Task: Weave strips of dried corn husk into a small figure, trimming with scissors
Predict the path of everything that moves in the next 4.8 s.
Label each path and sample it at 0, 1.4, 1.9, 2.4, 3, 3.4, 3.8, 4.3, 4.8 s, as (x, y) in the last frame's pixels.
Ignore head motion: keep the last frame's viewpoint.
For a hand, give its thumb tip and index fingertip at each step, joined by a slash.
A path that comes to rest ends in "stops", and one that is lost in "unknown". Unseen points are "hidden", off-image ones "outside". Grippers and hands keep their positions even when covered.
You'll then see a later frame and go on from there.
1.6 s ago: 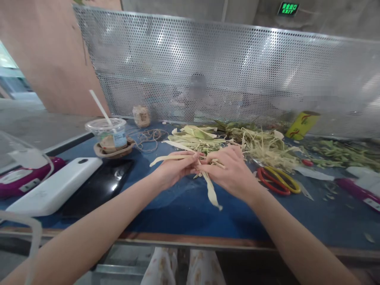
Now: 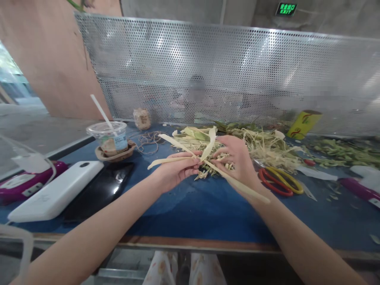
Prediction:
woven corn husk strips: (202, 160) (203, 166) (205, 166) (203, 167) (205, 165) (211, 175) (209, 172) stops
left hand: (199, 161)/(202, 154) (204, 171)/(204, 175) (205, 164)/(202, 177) (209, 167)/(205, 175) (205, 164)/(206, 173) (214, 181)/(216, 190) (209, 176)/(212, 185) (209, 171)/(211, 182) (207, 170)/(204, 183)
right hand: (217, 159)/(216, 140) (205, 169)/(208, 162) (205, 170)/(204, 157) (208, 169)/(202, 171) (211, 165)/(206, 159) (213, 169)/(203, 154) (221, 174)/(210, 173) (220, 170)/(212, 172) (215, 172)/(217, 177)

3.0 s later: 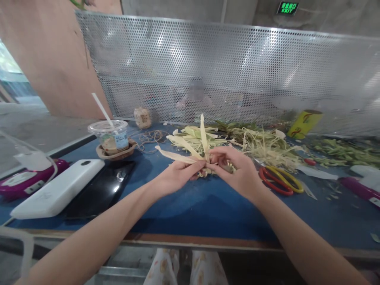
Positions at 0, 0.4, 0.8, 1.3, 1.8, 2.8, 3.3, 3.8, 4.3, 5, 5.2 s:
woven corn husk strips: (207, 163) (212, 173) (210, 170) (209, 170) (210, 171) (207, 169) (204, 165) (205, 164) (207, 164) (205, 164) (209, 165)
left hand: (206, 162)/(207, 171) (215, 179)/(217, 188) (210, 174)/(213, 183) (210, 169)/(212, 180) (208, 168)/(205, 181) (205, 168)/(208, 176) (204, 161)/(196, 175) (204, 159)/(204, 167) (204, 161)/(207, 165) (205, 157)/(207, 162) (209, 164)/(209, 167)
right hand: (212, 163)/(207, 158) (214, 167)/(204, 152) (222, 172)/(212, 171) (222, 168)/(213, 171) (216, 170)/(218, 175) (207, 176)/(211, 182) (212, 174)/(206, 176) (207, 166)/(212, 146) (208, 177)/(198, 153) (230, 144)/(207, 155) (216, 155)/(201, 158)

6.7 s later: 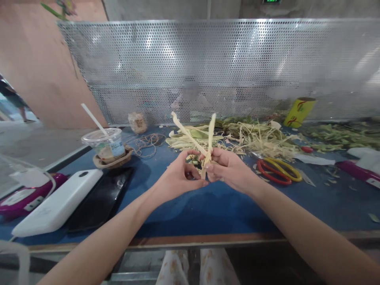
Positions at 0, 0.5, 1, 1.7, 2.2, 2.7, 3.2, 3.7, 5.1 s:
woven corn husk strips: (207, 160) (208, 158) (205, 160) (208, 168) (199, 160) (196, 159) (204, 167) (205, 163) (208, 160)
left hand: (208, 182)/(201, 158) (212, 177)/(210, 154) (204, 158)/(205, 145) (211, 170)/(211, 174) (204, 159)/(202, 165) (192, 148)/(201, 152) (201, 160)/(202, 142) (194, 153)/(198, 142) (211, 180)/(204, 150)
right hand: (204, 169)/(203, 158) (210, 151)/(206, 155) (206, 159)/(200, 155) (215, 149)/(215, 148) (208, 165)/(204, 164) (206, 169)/(202, 148) (199, 173)/(201, 180) (202, 164)/(204, 172) (210, 150)/(204, 154)

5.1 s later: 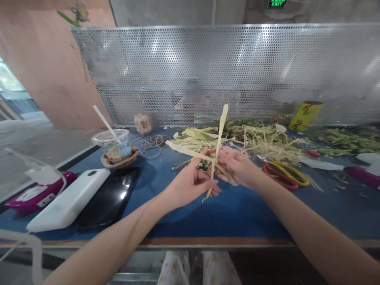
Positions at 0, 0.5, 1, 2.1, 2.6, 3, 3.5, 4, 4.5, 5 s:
woven corn husk strips: (214, 162) (209, 164) (206, 162) (208, 170) (207, 169) (213, 164) (212, 162) (201, 161) (201, 161) (205, 164)
left hand: (217, 181)/(209, 152) (213, 169)/(212, 168) (209, 161)/(210, 167) (200, 154)/(198, 146) (198, 155)/(200, 144) (215, 177)/(205, 148) (216, 170)/(217, 164) (208, 161)/(202, 160) (206, 160)/(200, 155) (205, 163)/(199, 159)
right hand: (217, 152)/(210, 156) (212, 168)/(208, 151) (215, 162)/(207, 154) (207, 173)/(198, 168) (203, 172)/(203, 176) (209, 164)/(209, 164) (216, 160)/(214, 148) (218, 165)/(203, 153) (211, 165)/(209, 165) (215, 157)/(217, 157)

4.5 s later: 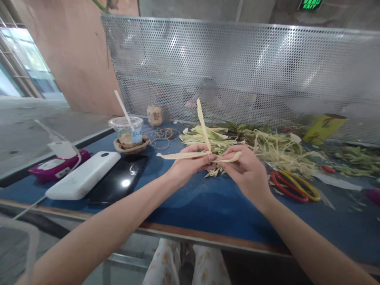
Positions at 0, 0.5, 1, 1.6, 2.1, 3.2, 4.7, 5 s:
woven corn husk strips: (212, 158) (215, 161) (214, 163) (223, 164) (226, 165) (224, 163) (229, 175) (230, 176)
left hand: (218, 157)/(211, 152) (215, 160)/(209, 155) (216, 164)/(212, 159) (226, 171)/(226, 170) (228, 174)/(226, 175) (224, 166)/(223, 171) (228, 173)/(224, 186) (228, 175)/(222, 189)
right hand: (222, 162)/(219, 163) (227, 155)/(229, 156) (223, 167)/(213, 168) (221, 160)/(226, 155) (224, 161)/(232, 160) (225, 155)/(234, 152) (223, 167)/(218, 166) (227, 166)/(222, 162)

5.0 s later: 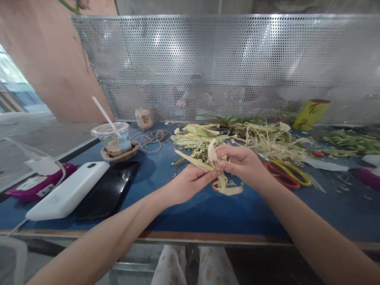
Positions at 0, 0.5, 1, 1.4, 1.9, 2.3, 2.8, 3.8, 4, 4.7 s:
woven corn husk strips: (219, 174) (217, 176) (216, 171) (216, 171) (216, 170) (214, 169) (216, 167) (211, 171) (210, 171) (205, 160)
left hand: (218, 173)/(213, 188) (215, 172)/(210, 187) (210, 167)/(209, 179) (207, 171)/(209, 177) (215, 182)/(221, 176) (212, 175)/(214, 176) (210, 175)/(211, 175) (211, 184)/(212, 182) (210, 182)/(212, 181) (201, 167)/(207, 161)
right hand: (215, 164)/(210, 161) (223, 165)/(206, 173) (224, 168)/(207, 171) (221, 166)/(204, 167) (221, 164)/(204, 163) (220, 166)/(202, 165) (222, 165)/(210, 162) (215, 176)/(215, 181) (214, 174)/(215, 179) (205, 173)/(208, 141)

